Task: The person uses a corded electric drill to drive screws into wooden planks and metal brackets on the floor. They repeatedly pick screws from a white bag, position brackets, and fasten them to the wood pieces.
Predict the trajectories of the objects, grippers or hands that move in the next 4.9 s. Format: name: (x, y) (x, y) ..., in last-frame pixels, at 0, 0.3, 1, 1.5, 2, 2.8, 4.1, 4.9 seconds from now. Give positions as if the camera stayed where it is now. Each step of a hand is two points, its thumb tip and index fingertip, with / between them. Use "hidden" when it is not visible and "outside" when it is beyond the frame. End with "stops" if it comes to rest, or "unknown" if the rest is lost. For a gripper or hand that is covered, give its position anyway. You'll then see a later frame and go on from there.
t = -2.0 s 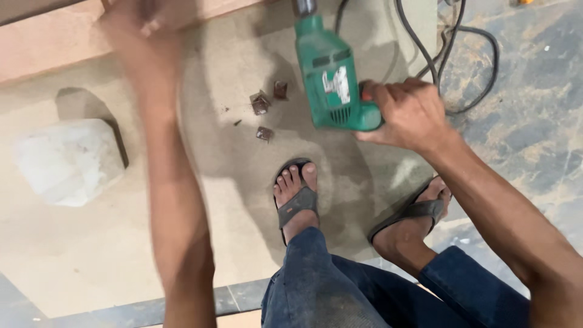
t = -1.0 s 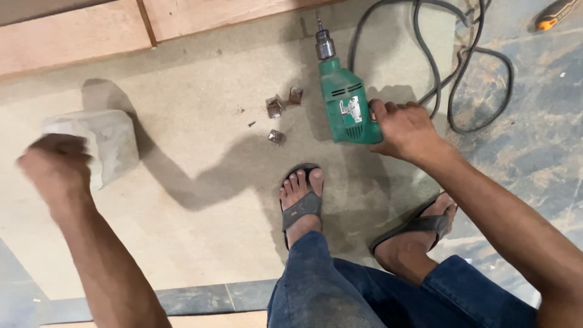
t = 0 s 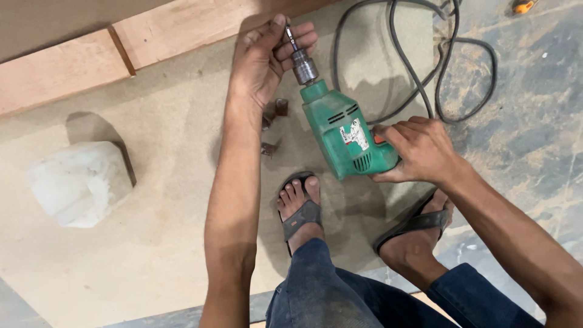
green corded electric drill: (340, 130) (341, 121) (348, 85) (348, 86) (350, 87) (350, 86) (352, 81) (354, 92)
small black screw: (287, 21) (293, 6) outside outside outside hidden hidden hidden
left hand: (277, 17)/(288, 24) (286, 5)/(294, 12) outside outside outside (325, 15)/(325, 6) (336, 48)/(351, 62) (179, 108)/(166, 99)
right hand: (374, 174)/(380, 134) (375, 161)/(383, 124) (373, 141)/(388, 97) (373, 139)/(389, 99) (373, 137)/(389, 100) (371, 133)/(391, 93) (368, 131)/(394, 93) (376, 143)/(400, 107)

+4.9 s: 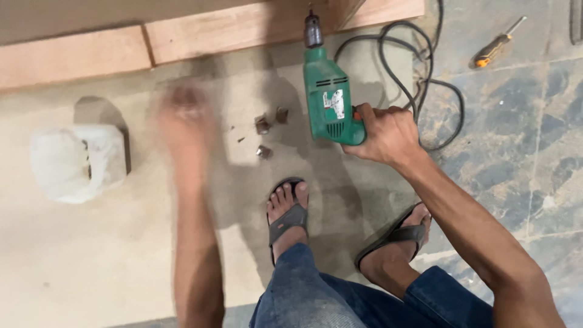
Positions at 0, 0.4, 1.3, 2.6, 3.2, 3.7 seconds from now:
green corded electric drill: (328, 98) (279, 106) (281, 104) (286, 162) (272, 145) (252, 126)
left hand: (197, 94)/(189, 87) (94, 153)/(97, 155) (86, 159)/(89, 159) (188, 61)/(202, 69) (267, 37)/(269, 47) (249, 165)/(251, 152)
right hand: (343, 140)/(361, 113) (313, 151)/(320, 114) (312, 153)/(320, 112) (330, 197)/(314, 152) (282, 196)/(294, 162) (266, 191)/(270, 154)

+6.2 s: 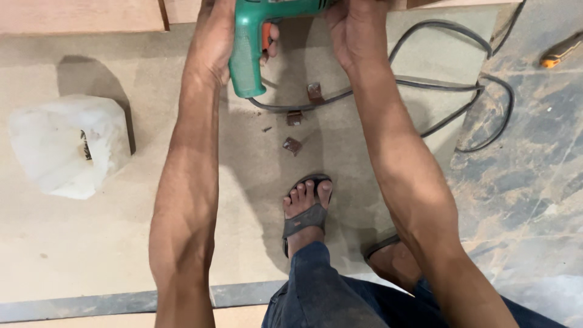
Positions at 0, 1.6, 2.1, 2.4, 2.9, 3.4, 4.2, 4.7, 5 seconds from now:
green corded electric drill: (260, 23) outside outside outside (323, 82) (310, 132) (324, 142) (334, 156) (326, 165)
left hand: outside/(268, 14) outside/(275, 15) outside/(274, 20) outside/(275, 18) (292, 120)/(290, 106) (62, 116)/(71, 111) (57, 130)/(56, 126) (96, 111)/(85, 102) (216, 38)/(224, 32)

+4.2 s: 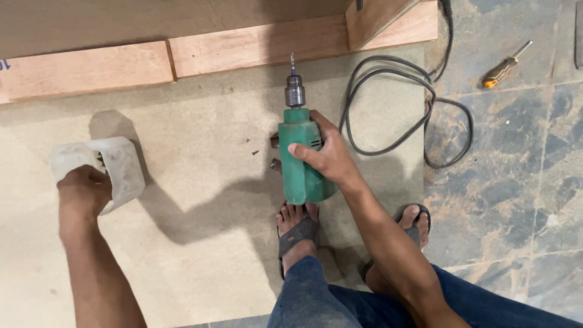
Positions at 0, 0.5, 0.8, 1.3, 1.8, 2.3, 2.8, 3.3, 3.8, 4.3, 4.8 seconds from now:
green corded electric drill: (302, 155) (313, 165) (303, 171) (300, 176) (287, 170) (260, 112) (242, 79) (241, 76) stops
small black screw: hidden hidden hidden (244, 95) (260, 85) (330, 25) hidden hidden hidden hidden hidden
left hand: (107, 184)/(107, 182) (137, 152)/(131, 147) (216, 92)/(222, 88) (238, 92)/(245, 94) (258, 78)/(261, 90) (218, 138)/(238, 106) (205, 89)/(247, 98) (204, 76)/(242, 84) stops
right hand: (292, 148)/(292, 121) (303, 166)/(300, 134) (296, 176)/(290, 141) (293, 184)/(285, 152) (270, 171)/(273, 138) (270, 89)/(277, 72) (274, 61)/(280, 55) (277, 56)/(272, 59) (275, 56)/(271, 51) (273, 59)/(264, 57) (275, 60)/(264, 66)

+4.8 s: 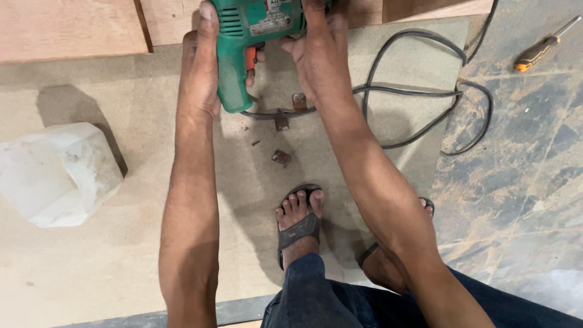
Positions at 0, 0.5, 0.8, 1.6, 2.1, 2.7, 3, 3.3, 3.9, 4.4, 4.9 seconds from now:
green corded electric drill: (254, 20) (258, 25) (256, 23) (254, 29) (296, 62) (349, 168) (352, 168) (354, 165) (403, 129) stops
white plastic screw container: (58, 174) (58, 174) (58, 174) (58, 174) (58, 174) (58, 174) (58, 174) (58, 174) (58, 174) (58, 174) (114, 147)
left hand: (205, 14)/(253, 29) (205, 5)/(250, 31) (213, 6)/(259, 35) (204, 8)/(259, 43) (283, 107)/(288, 103) (490, 32)/outside (490, 22)/outside (490, 16)/outside (257, 88)/(259, 72) (49, 207)/(44, 194) (97, 141)/(96, 126)
right hand: outside/(290, 2) (315, 3)/outside (316, 1)/(294, 9) (316, 2)/(300, 4) (339, 25)/(330, 11) (338, 150)/(371, 132) (339, 146)/(371, 131) (340, 144)/(373, 127) (432, 101)/(443, 66) outside (203, 73)/(192, 62)

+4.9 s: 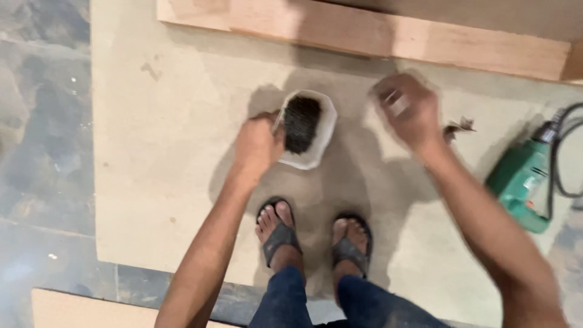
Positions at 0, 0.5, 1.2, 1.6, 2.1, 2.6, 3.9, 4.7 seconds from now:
white plastic screw container: (303, 128) (276, 175) (307, 163) stops
wooden divider panel: hidden hidden outside outside (228, 7) (231, 3) outside outside
left hand: (278, 124)/(279, 114) (266, 164)/(271, 152) (214, 2)/(211, 15) outside/(214, 1) (227, 27)/(224, 3) (222, 28)/(226, 1) (222, 26)/outside (215, 24)/outside
right hand: (383, 95)/(381, 86) (324, 63)/(334, 16) (252, 50)/outside (235, 31)/outside (240, 42)/outside (234, 26)/outside (245, 20)/outside (233, 30)/outside

